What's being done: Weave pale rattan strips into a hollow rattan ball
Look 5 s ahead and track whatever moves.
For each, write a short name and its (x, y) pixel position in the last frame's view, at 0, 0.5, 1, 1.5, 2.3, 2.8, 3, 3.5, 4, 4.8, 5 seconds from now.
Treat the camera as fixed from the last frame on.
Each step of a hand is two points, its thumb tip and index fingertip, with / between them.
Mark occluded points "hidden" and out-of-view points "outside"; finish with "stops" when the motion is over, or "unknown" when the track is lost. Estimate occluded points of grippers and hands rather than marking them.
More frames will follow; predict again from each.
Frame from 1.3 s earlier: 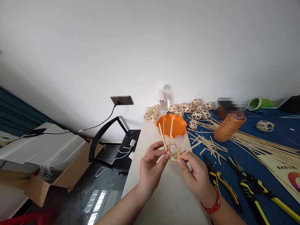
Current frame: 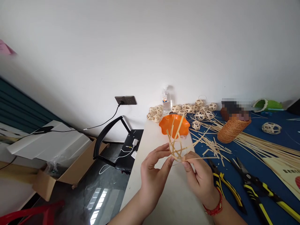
partly woven rattan ball with loose strip ends: (177, 149) (178, 149) (180, 154) (188, 158) (187, 161) (186, 158) (186, 159) (187, 161) (187, 160) (193, 160) (193, 161)
left hand: (173, 157)/(173, 155) (169, 156)/(172, 153) (161, 148)/(160, 147) (170, 154)/(171, 152) (177, 153)/(178, 149) (173, 150)/(163, 144) (172, 151)/(159, 145) (177, 157)/(171, 150) (177, 154)/(177, 150) (187, 157)/(181, 156) (189, 159)/(181, 158)
right hand: (185, 163)/(181, 165) (186, 156)/(186, 165) (191, 155)/(190, 161) (192, 158)/(197, 165) (188, 157)/(190, 162) (190, 156)/(193, 162) (189, 156)/(193, 162) (189, 157)/(190, 162) (187, 156)/(188, 158) (189, 156)/(190, 160) (190, 156)/(190, 158)

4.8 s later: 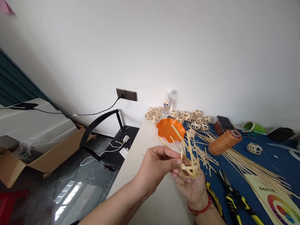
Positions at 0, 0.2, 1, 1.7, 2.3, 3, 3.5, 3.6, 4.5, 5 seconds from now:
partly woven rattan ball with loose strip ends: (190, 165) (190, 166) (192, 161) (193, 165) (190, 167) (193, 172) (194, 173) (194, 173) (200, 177) (197, 171)
left hand: (188, 161)/(181, 160) (189, 163)/(180, 161) (189, 156)/(180, 155) (188, 163)/(181, 159) (186, 181)/(186, 159) (189, 183)/(192, 169) (191, 185)/(186, 176) (191, 185)/(185, 176) (191, 183)/(196, 181) (196, 173)/(187, 170)
right hand: (185, 161)/(185, 165) (186, 161)/(185, 164) (186, 161)/(188, 164) (187, 161)/(186, 165) (188, 160)/(188, 165) (189, 161)/(187, 164) (189, 161)/(189, 169) (190, 162)/(190, 169) (195, 165)/(194, 170) (195, 163)/(190, 170)

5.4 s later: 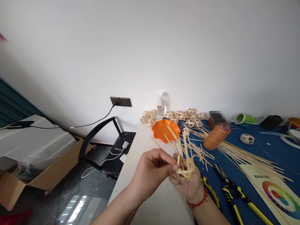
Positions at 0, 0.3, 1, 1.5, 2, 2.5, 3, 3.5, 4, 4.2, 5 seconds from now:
partly woven rattan ball with loose strip ends: (186, 166) (179, 164) (167, 149) (167, 154) (170, 165) (173, 170) (173, 173) stops
left hand: (185, 169)/(176, 166) (174, 161)/(166, 160) (159, 147)/(157, 143) (158, 153)/(156, 152) (162, 165)/(158, 163) (167, 171)/(163, 170) (169, 171)/(165, 172) (171, 172)/(168, 171) stops
right hand: (182, 158)/(180, 165) (177, 160)/(178, 164) (178, 151)/(176, 156) (178, 155)/(173, 157) (181, 159)/(173, 160) (184, 165)/(185, 161) (182, 169)/(182, 167) (181, 168)/(179, 167) (182, 165)/(187, 162) (182, 166)/(183, 157) (184, 168)/(180, 167)

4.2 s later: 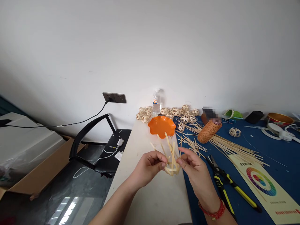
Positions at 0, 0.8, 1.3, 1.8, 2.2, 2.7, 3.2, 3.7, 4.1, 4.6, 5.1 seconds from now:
left hand: (169, 164)/(166, 163) (170, 165)/(168, 164) (171, 164)/(168, 164) (172, 164)/(169, 164) (174, 165)/(170, 165) (174, 167)/(171, 166) (175, 167)/(172, 167) (173, 166)/(173, 167) stops
right hand: (178, 158)/(179, 151) (180, 161)/(176, 160) (179, 160)/(177, 162) (175, 160)/(177, 164) (175, 158)/(174, 165) (173, 162)/(177, 170) (172, 165)/(174, 167) (174, 163)/(176, 164) (174, 163)/(172, 157) (175, 164)/(167, 156) (176, 164)/(176, 147)

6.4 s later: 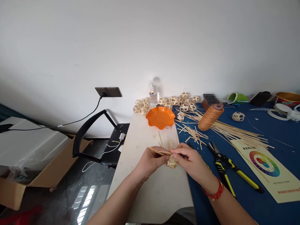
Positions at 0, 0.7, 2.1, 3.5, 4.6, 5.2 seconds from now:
left hand: (174, 158)/(175, 157) (170, 153)/(167, 155) (168, 155)/(170, 155) (171, 150)/(163, 155) (173, 159)/(167, 158) (177, 163)/(171, 160)
right hand: (173, 154)/(168, 153) (175, 155)/(170, 155) (176, 158)/(178, 161) (175, 154)/(179, 157) (177, 156)/(179, 159) (178, 159)/(180, 162)

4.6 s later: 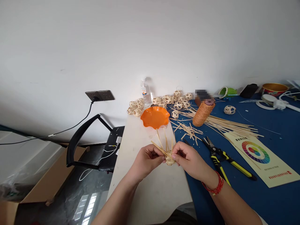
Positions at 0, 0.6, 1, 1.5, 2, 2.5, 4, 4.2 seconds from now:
partly woven rattan ball with loose strip ends: (169, 157) (171, 158) (169, 159) (170, 158) (170, 158) (170, 160) (171, 164) (172, 164)
left hand: (169, 158)/(163, 158) (172, 162)/(167, 160) (172, 163)/(165, 159) (168, 162)/(173, 162) (172, 161)/(165, 155) (172, 163)/(165, 159) (172, 167)/(166, 165) (171, 169)/(169, 167)
right hand: (173, 155)/(175, 157) (174, 157)/(175, 160) (172, 159)/(174, 160) (173, 156)/(172, 158) (172, 157)/(175, 161) (174, 160)/(178, 163) (178, 164)/(181, 166) (180, 165)/(182, 167)

